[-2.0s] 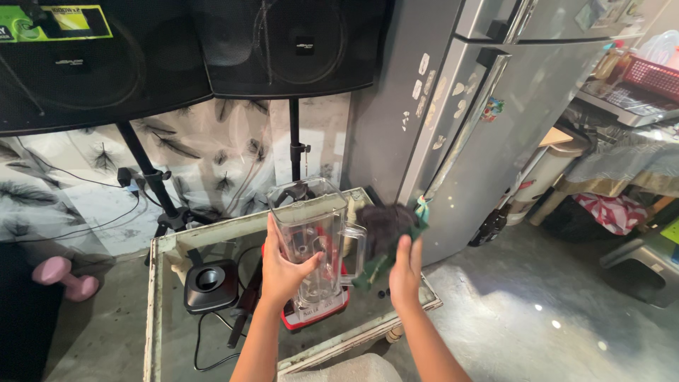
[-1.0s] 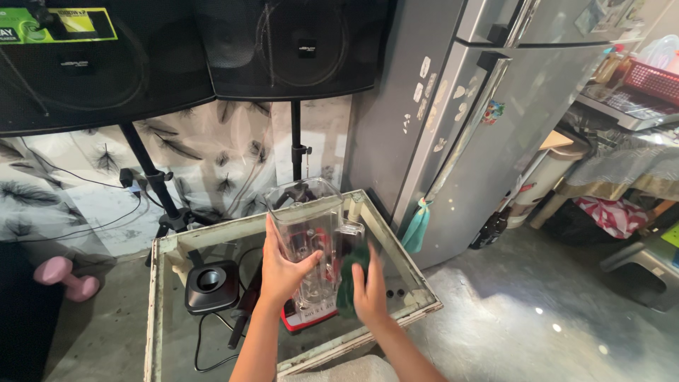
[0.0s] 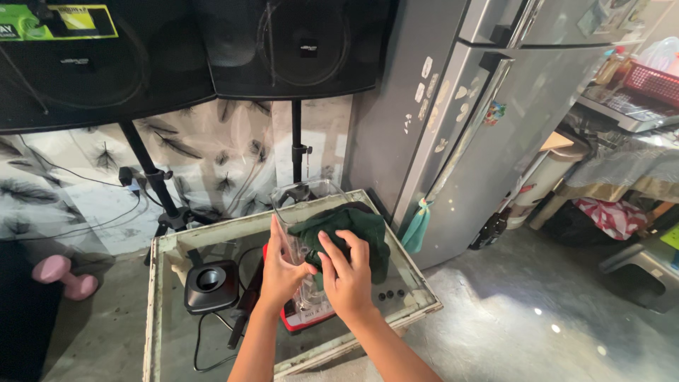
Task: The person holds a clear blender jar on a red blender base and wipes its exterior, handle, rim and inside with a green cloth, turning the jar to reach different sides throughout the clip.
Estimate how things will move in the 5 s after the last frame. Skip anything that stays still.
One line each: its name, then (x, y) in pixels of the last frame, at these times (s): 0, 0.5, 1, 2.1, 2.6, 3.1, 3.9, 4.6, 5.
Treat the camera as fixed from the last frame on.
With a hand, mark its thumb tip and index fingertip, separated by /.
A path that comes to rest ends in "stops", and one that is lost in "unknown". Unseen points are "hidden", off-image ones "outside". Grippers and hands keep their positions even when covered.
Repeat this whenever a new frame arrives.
dark green cloth: (345, 233) (343, 275) (333, 308) (322, 292) (337, 295) (317, 286) (321, 300) (330, 336) (377, 259)
right hand: (321, 254)/(319, 233) (323, 288)/(324, 268) (324, 315)/(327, 297) (325, 294)/(325, 274) (325, 310)/(324, 288) (324, 281)/(326, 261) (322, 305)/(325, 284) (344, 322)/(344, 307) (391, 254)/(398, 237)

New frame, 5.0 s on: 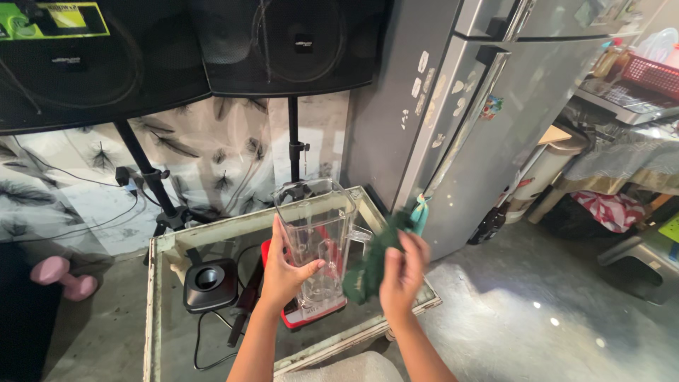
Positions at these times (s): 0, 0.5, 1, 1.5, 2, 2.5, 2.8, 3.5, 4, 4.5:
dark green cloth: (376, 257) (365, 276) (367, 282) (376, 250) (365, 282) (359, 253) (373, 264) (374, 266) (370, 265) (358, 275)
right hand: (390, 252)/(397, 235) (368, 256)/(366, 240) (376, 258)/(367, 246) (385, 232)/(375, 220) (380, 260)/(372, 254) (365, 235)/(367, 217) (357, 239)/(362, 217) (356, 242)/(360, 225) (356, 243)/(360, 228) (355, 253)/(362, 245)

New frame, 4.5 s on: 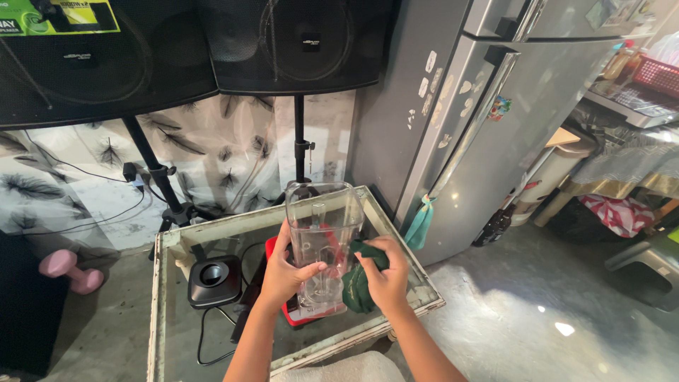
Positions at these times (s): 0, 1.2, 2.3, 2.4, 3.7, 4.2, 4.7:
dark green cloth: (362, 275) (329, 286) (307, 296) (308, 299) (349, 219) (347, 267) (344, 303)
left hand: (325, 267)/(291, 214) (305, 250)/(307, 229) (294, 257)/(275, 207) (301, 258)/(277, 206) (308, 251)/(284, 200) stops
right hand: (360, 253)/(366, 245) (329, 287)/(330, 276) (299, 316)/(295, 298) (300, 318)/(294, 301) (333, 254)/(337, 224) (330, 296)/(329, 272) (350, 319)/(341, 298)

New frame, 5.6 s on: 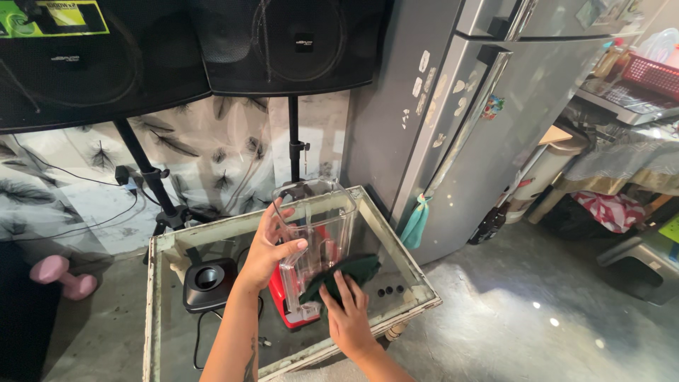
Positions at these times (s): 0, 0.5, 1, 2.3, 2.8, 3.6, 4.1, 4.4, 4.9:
dark green cloth: (339, 276) (346, 307) (334, 245) (334, 305) (338, 307) (353, 302) (334, 312) (342, 290) (357, 231)
right hand: (332, 309)/(322, 288) (356, 314)/(357, 292) (341, 254)/(352, 225) (311, 336)/(337, 302) (316, 345)/(329, 312) (349, 278)/(339, 261) (339, 311)/(351, 289) (354, 286)/(363, 266) (368, 218)/(362, 203)

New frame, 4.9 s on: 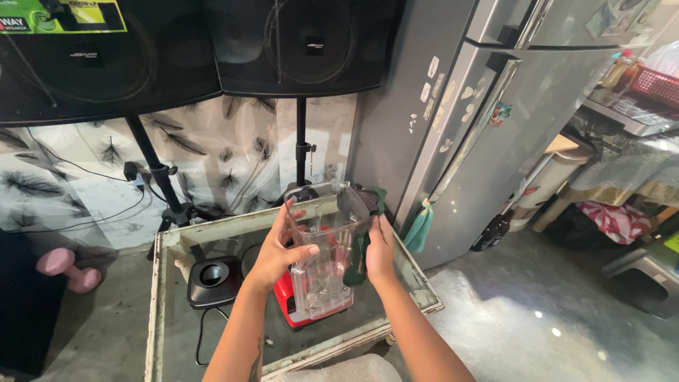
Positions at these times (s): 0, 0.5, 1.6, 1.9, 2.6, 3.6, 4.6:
clear blender jar: (323, 247) (324, 248) (322, 251) (321, 232) (315, 217) (324, 229) (323, 224)
dark green cloth: (363, 233) (351, 291) (364, 209) (367, 191) (362, 207) (364, 228) (343, 193)
left hand: (315, 252)/(291, 200) (314, 253)/(291, 200) (316, 259)/(289, 201) (316, 251)/(283, 184) (316, 264)/(282, 183) (316, 279)/(283, 221) (334, 265)/(292, 215)
right hand: (374, 220)/(368, 206) (366, 264)/(359, 251) (340, 256)/(329, 235) (346, 247)/(335, 228) (348, 250)/(334, 243) (351, 279)/(336, 265) (349, 205)/(357, 190)

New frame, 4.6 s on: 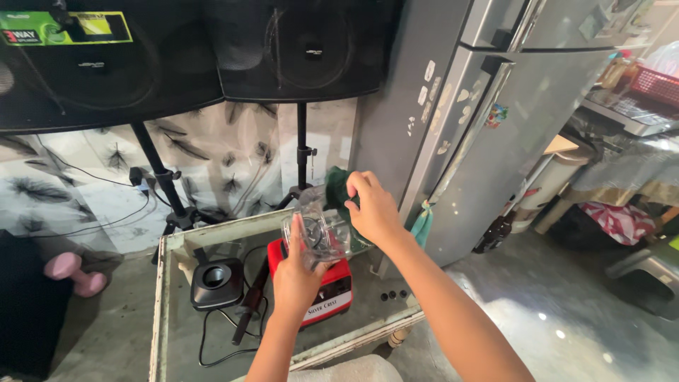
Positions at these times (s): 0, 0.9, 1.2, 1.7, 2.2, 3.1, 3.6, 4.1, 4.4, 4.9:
clear blender jar: (321, 224) (325, 222) (312, 237) (329, 229) (326, 244) (329, 243) (325, 248) stops
dark green cloth: (341, 194) (369, 201) (314, 206) (308, 234) (320, 262) (337, 273) (367, 209) (342, 227) (327, 227) (328, 225)
left hand: (332, 265)/(291, 216) (331, 262)/(289, 214) (319, 271)/(282, 228) (324, 267)/(285, 225) (336, 275)/(294, 235) (328, 280)/(303, 235) (335, 276)/(291, 235) stops
right hand: (346, 206)/(354, 191) (366, 192)/(390, 185) (314, 211)/(334, 199) (309, 240)/(309, 226) (315, 252)/(316, 248) (343, 266)/(341, 267) (353, 242)/(343, 235) (349, 257)/(348, 250) (338, 259)/(335, 251) (334, 256)/(328, 249)

